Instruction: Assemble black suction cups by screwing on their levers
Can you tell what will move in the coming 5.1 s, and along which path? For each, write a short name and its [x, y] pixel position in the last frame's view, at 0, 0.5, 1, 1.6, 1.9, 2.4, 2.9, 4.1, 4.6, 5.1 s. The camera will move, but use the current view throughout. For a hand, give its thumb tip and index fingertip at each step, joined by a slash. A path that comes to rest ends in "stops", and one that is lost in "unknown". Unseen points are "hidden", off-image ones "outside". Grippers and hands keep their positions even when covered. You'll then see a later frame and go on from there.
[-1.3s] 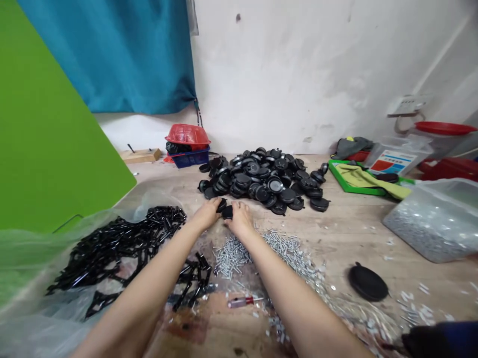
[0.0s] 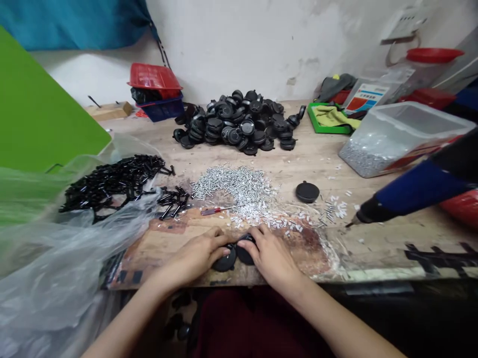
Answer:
black round suction cup: [225, 259] [229, 249] [228, 250] [224, 247] [224, 247] [224, 247] [224, 247] hidden [228, 249] [230, 249]
black plastic lever: hidden hidden hidden hidden hidden [186, 215] [205, 231] [221, 236] [230, 239] [232, 239]
left hand: [228, 249]/[238, 239] [234, 257]/[237, 231] [234, 258]/[235, 230] [180, 209]/[180, 209] [180, 209]/[180, 207] [193, 217]/[193, 207] [207, 228]/[209, 219] [225, 240]/[226, 229] [220, 244]/[225, 239] [227, 243]/[231, 242]
right hand: [244, 240]/[247, 238] [252, 236]/[253, 239] [251, 235]/[250, 233] [247, 202]/[246, 204] [252, 205]/[250, 209] [245, 205]/[243, 207] [226, 209]/[224, 214] [220, 233]/[228, 222] [234, 241]/[228, 238] [232, 239]/[226, 238]

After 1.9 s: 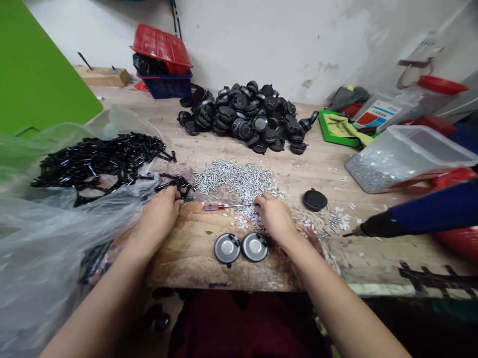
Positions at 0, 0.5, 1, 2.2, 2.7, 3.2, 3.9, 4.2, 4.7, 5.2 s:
black round suction cup: [227, 248] [227, 248] [227, 248] hidden [231, 251] [233, 251] [230, 247] [230, 246] [243, 255] [246, 259]
black plastic lever: hidden [188, 209] [213, 231] [234, 239] [236, 241] [238, 240] stops
left hand: [180, 201]/[180, 198] [197, 213]/[197, 201] [217, 228]/[217, 217] [238, 244]/[238, 232] [226, 245]/[231, 240] [232, 245]/[236, 244] [232, 251]/[234, 255] [231, 251]/[233, 253] [236, 253]/[235, 240] [239, 258]/[244, 249]
right hand: [259, 207]/[255, 209] [253, 206]/[249, 207] [232, 207]/[228, 212] [234, 237]/[242, 225] [239, 243]/[233, 239] [236, 241]/[230, 239] [235, 241]/[230, 238] [236, 240]/[233, 239] [236, 282]/[243, 234] [240, 288]/[244, 241]

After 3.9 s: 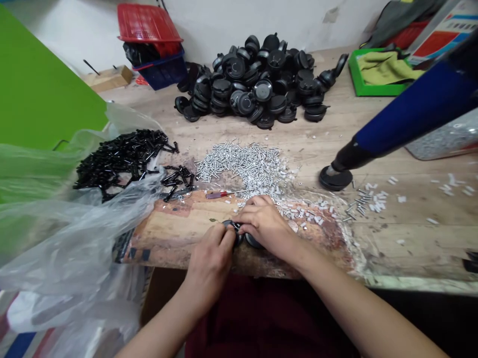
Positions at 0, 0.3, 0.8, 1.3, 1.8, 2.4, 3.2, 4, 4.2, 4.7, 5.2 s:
black round suction cup: [233, 234] [233, 234] [238, 245] [240, 250] [239, 236] [270, 215] [272, 213] [274, 208] [271, 215] [269, 225] [272, 228]
black plastic lever: [237, 227] [237, 227] [230, 231] [229, 228] [228, 225] [273, 213] [276, 214] [282, 210] [283, 220] [277, 228] [279, 232]
left hand: [232, 239]/[236, 243] [231, 239]/[235, 240] [228, 244]/[229, 230] [231, 249]/[235, 240] [229, 240]/[226, 224] [227, 203]/[228, 204] [240, 191]/[241, 195] [241, 189]/[243, 190] [257, 207]/[262, 202] [260, 220]/[270, 214] [259, 221]/[267, 218]
right hand: [236, 229]/[230, 226] [236, 228]/[233, 227] [225, 274]/[232, 225] [227, 281]/[230, 234] [233, 268]/[241, 215] [284, 212]/[280, 196] [285, 213]/[279, 195] [287, 205]/[280, 187] [286, 209]/[278, 190] [280, 217]/[272, 197] [286, 218]/[273, 199]

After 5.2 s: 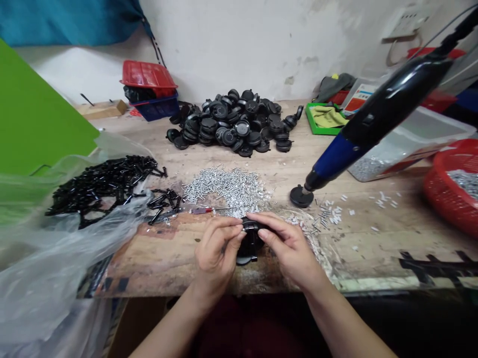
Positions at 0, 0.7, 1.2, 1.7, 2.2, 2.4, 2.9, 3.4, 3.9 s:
black round suction cup: [249, 240] [248, 240] [248, 238] [238, 242] [156, 236] [159, 242] [164, 240] [165, 241] [174, 242]
black plastic lever: [253, 242] [253, 243] [252, 243] [193, 239] [141, 235] [147, 238] [155, 236] [156, 236] [167, 233]
left hand: [238, 235]/[243, 231] [240, 234]/[245, 231] [238, 244]/[248, 228] [250, 259]/[235, 222] [152, 234]/[159, 228] [158, 238]/[163, 231] [167, 236]/[171, 228] [167, 237]/[171, 228] [182, 243]/[180, 224]
right hand: [259, 230]/[247, 215] [257, 232]/[244, 218] [254, 232]/[249, 216] [240, 237]/[239, 220] [193, 209]/[191, 212] [200, 201]/[200, 205] [201, 195]/[201, 199] [199, 191]/[196, 194] [177, 234]/[177, 232]

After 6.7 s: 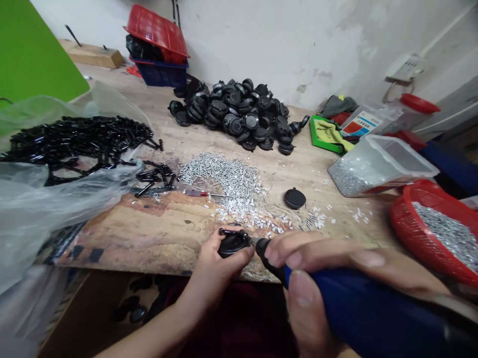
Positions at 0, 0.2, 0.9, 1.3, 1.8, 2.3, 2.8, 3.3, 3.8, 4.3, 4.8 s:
black round suction cup: [234, 244] [237, 256] [230, 250] [213, 253] [139, 235] [133, 226] stops
black plastic lever: [232, 233] [238, 246] [229, 238] hidden hidden hidden [123, 222] stops
black plastic lever: hidden hidden hidden hidden hidden hidden hidden hidden [175, 178] [199, 216] [208, 210]
blue and black electric screwdriver: hidden [375, 311] [375, 194] [367, 181] stops
left hand: [253, 246]/[244, 238] [257, 264]/[247, 258] [248, 259]/[240, 240] [226, 253]/[225, 229] [148, 235]/[142, 210] [139, 231]/[130, 203] [170, 174]/[173, 173] [172, 180]/[166, 173] [181, 184]/[181, 174] [203, 214]/[204, 209] [209, 214]/[209, 205]

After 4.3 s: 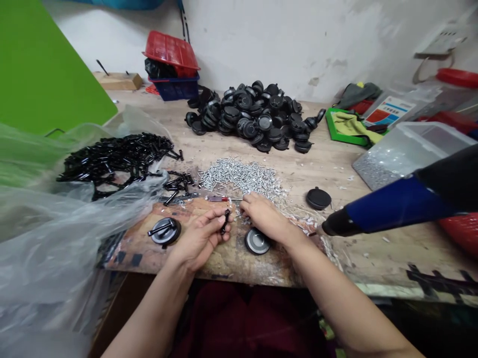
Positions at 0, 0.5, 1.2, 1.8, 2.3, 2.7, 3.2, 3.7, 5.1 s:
black round suction cup: [258, 241] [258, 241] [258, 241] [258, 241] [261, 240] [259, 243] [257, 243] [261, 241] [261, 252]
black plastic lever: [225, 222] [234, 215] [251, 224] [257, 224] [267, 237] [266, 239] [264, 240] [266, 237] [253, 241]
left hand: [229, 220]/[229, 215] [236, 220]/[234, 210] [249, 227]/[242, 220] [255, 230]/[255, 226] [261, 241]/[264, 239] [259, 242]/[259, 244] [253, 247]/[256, 243] [254, 245]/[257, 240] [248, 248]/[251, 239]
right hand: [245, 208]/[242, 215] [246, 212]/[244, 211] [258, 217]/[250, 221] [266, 223]/[260, 219] [270, 238]/[259, 235] [267, 242]/[258, 234] [266, 241]/[260, 234] [275, 241]/[268, 229] [254, 275]/[258, 231]

